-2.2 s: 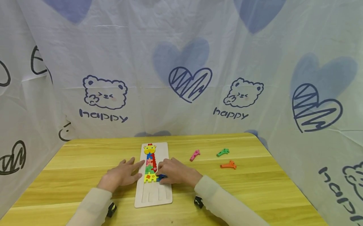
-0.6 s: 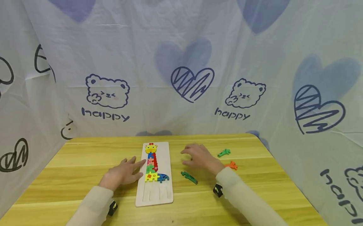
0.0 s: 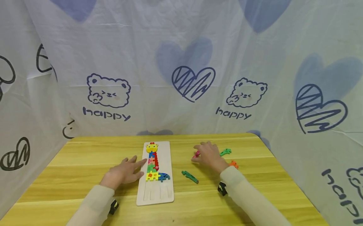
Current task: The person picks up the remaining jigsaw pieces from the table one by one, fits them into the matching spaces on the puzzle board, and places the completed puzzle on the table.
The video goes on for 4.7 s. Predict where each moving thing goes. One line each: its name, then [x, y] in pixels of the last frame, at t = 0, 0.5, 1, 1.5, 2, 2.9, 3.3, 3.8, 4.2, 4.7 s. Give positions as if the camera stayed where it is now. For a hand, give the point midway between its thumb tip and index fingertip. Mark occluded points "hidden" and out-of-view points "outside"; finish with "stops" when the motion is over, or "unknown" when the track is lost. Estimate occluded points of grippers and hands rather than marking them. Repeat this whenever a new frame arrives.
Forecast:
pink giraffe leg puzzle piece: [197, 154] [197, 154] [196, 155] [190, 156] [186, 158] [175, 164] [170, 169] [165, 173] [161, 176] [157, 179]
right hand: [191, 151] [192, 153] [190, 155] [186, 154] [182, 155] [172, 162] [167, 166] [162, 170] [158, 173] [154, 176]

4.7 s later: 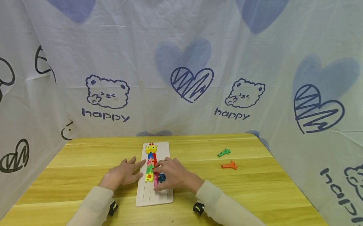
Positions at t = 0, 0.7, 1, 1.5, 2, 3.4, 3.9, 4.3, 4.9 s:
pink giraffe leg puzzle piece: [156, 180] [151, 184] [149, 187] [147, 189] stops
right hand: [153, 177] [148, 182] [146, 184] [144, 187] [146, 189] [146, 190] [148, 184] [159, 173] [188, 151]

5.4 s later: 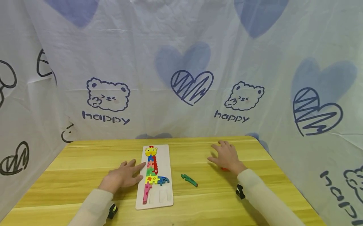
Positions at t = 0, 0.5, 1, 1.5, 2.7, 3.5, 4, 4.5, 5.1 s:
light green giraffe leg puzzle piece: [224, 155] [224, 155] [222, 156] [223, 156] [203, 157] [189, 164] [183, 167] [177, 170] [170, 174]
right hand: [207, 149] [213, 151] [216, 154] [218, 156] [198, 155] [185, 162] [179, 165] [174, 169] [166, 172]

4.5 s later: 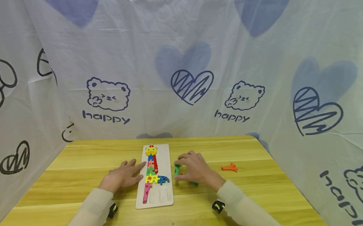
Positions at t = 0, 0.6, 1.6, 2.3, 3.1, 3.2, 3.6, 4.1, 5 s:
light green giraffe leg puzzle piece: [177, 170] [170, 174] [161, 180] [155, 186] [152, 192] stops
right hand: [174, 168] [166, 172] [158, 178] [153, 184] [148, 190] stops

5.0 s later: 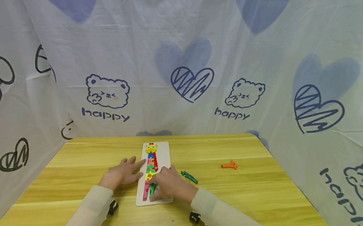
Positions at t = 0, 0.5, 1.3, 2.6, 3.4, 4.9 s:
orange giraffe leg puzzle piece: [229, 166] [229, 166] [229, 166] [229, 166] [225, 166] [216, 167]
right hand: [149, 188] [149, 188] [158, 179] [218, 160] [219, 165] [211, 167]

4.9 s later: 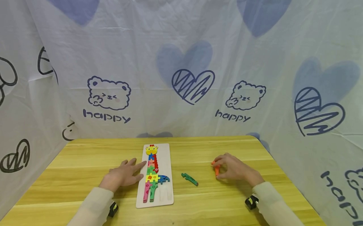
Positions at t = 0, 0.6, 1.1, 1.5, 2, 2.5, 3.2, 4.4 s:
orange giraffe leg puzzle piece: [217, 169] [205, 168] [195, 170] [190, 173] [184, 176] [178, 179] [169, 186] [161, 191]
right hand: [212, 169] [201, 168] [191, 170] [187, 173] [180, 175] [175, 178] [166, 185] [157, 191]

